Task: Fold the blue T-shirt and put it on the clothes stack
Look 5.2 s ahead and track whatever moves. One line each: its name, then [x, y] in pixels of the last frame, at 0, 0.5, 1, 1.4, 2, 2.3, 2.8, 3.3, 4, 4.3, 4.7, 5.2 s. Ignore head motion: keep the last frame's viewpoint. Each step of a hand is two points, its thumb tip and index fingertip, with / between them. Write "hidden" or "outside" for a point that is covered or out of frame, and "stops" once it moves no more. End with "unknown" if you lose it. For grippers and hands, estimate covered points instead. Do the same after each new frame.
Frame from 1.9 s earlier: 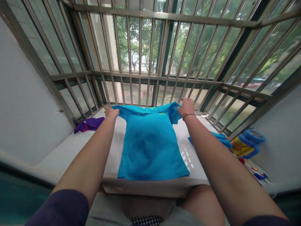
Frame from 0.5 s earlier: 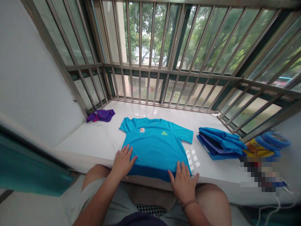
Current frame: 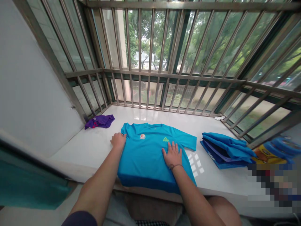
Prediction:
left hand: [125, 133]/[122, 136] [135, 147]/[136, 142] [128, 144]/[133, 141] [128, 142]/[131, 143] [128, 142]/[130, 144] [131, 138]/[130, 144] [152, 133]/[151, 128] [150, 136]/[149, 128] [150, 134]/[151, 131] [149, 130]/[150, 130] [151, 131]/[150, 131] [157, 132]/[159, 129]
right hand: [163, 148]/[169, 142] [164, 148]/[169, 142] [155, 149]/[156, 142] [152, 150]/[149, 149] [151, 155]/[148, 155] [152, 154]/[148, 155] [151, 155]/[148, 156] [165, 148]/[162, 146] [187, 137]/[188, 137] stops

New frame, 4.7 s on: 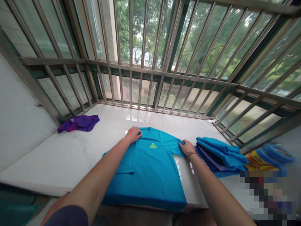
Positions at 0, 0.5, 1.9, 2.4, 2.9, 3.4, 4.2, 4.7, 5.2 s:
left hand: [141, 135]/[141, 135] [148, 136]/[150, 133] [151, 136]/[152, 127] [153, 135]/[154, 132] [151, 133]/[151, 130] [154, 135]/[152, 129] [125, 158]/[126, 148] [127, 161]/[127, 150] [131, 137]/[130, 138]
right hand: [180, 143]/[181, 143] [180, 140]/[181, 141] [167, 152]/[169, 152] [167, 155]/[166, 149] [162, 161]/[161, 151] [160, 162]/[161, 151] [153, 171]/[153, 163] [144, 173]/[145, 171] [154, 137]/[153, 135]

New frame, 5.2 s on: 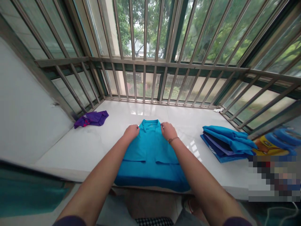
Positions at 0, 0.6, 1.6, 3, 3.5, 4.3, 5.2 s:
left hand: [139, 129]/[138, 130] [142, 120]/[142, 120] [144, 146]/[145, 141] [134, 121]/[134, 121] [127, 158]/[131, 156] [142, 143]/[140, 134] [123, 135]/[124, 133]
right hand: [161, 128]/[160, 126] [160, 120]/[159, 120] [155, 148]/[154, 145] [175, 125]/[174, 124] [177, 163]/[174, 160] [157, 145]/[163, 136] [182, 145]/[185, 145]

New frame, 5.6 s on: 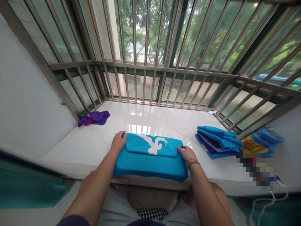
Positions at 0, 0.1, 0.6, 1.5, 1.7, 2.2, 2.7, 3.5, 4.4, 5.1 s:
blue T-shirt: [151, 156] [152, 155] [150, 155] [152, 162] [152, 162] [151, 152] [151, 146] [151, 144] [154, 136] [157, 148]
left hand: [126, 134]/[125, 132] [124, 134]/[124, 132] [120, 135]/[122, 138] [123, 156]/[121, 158] [123, 160]/[121, 160] [118, 154]/[118, 147] [122, 141]/[120, 137] [126, 133]/[122, 129] [127, 131]/[126, 130] [122, 148]/[124, 147]
right hand: [178, 146]/[180, 147] [178, 146]/[180, 147] [178, 149]/[182, 148] [188, 176]/[190, 172] [190, 172]/[191, 168] [188, 154]/[190, 151] unknown

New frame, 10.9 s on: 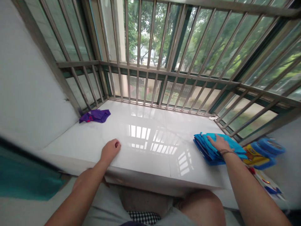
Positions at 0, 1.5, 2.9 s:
purple garment with pink patch: [95, 116] [95, 116] [150, 155]
left hand: [118, 144]/[117, 147] [119, 133]/[113, 130] [143, 170]/[145, 170]
right hand: [208, 134]/[214, 134] [189, 224]/[183, 211] [154, 164]/[152, 156]

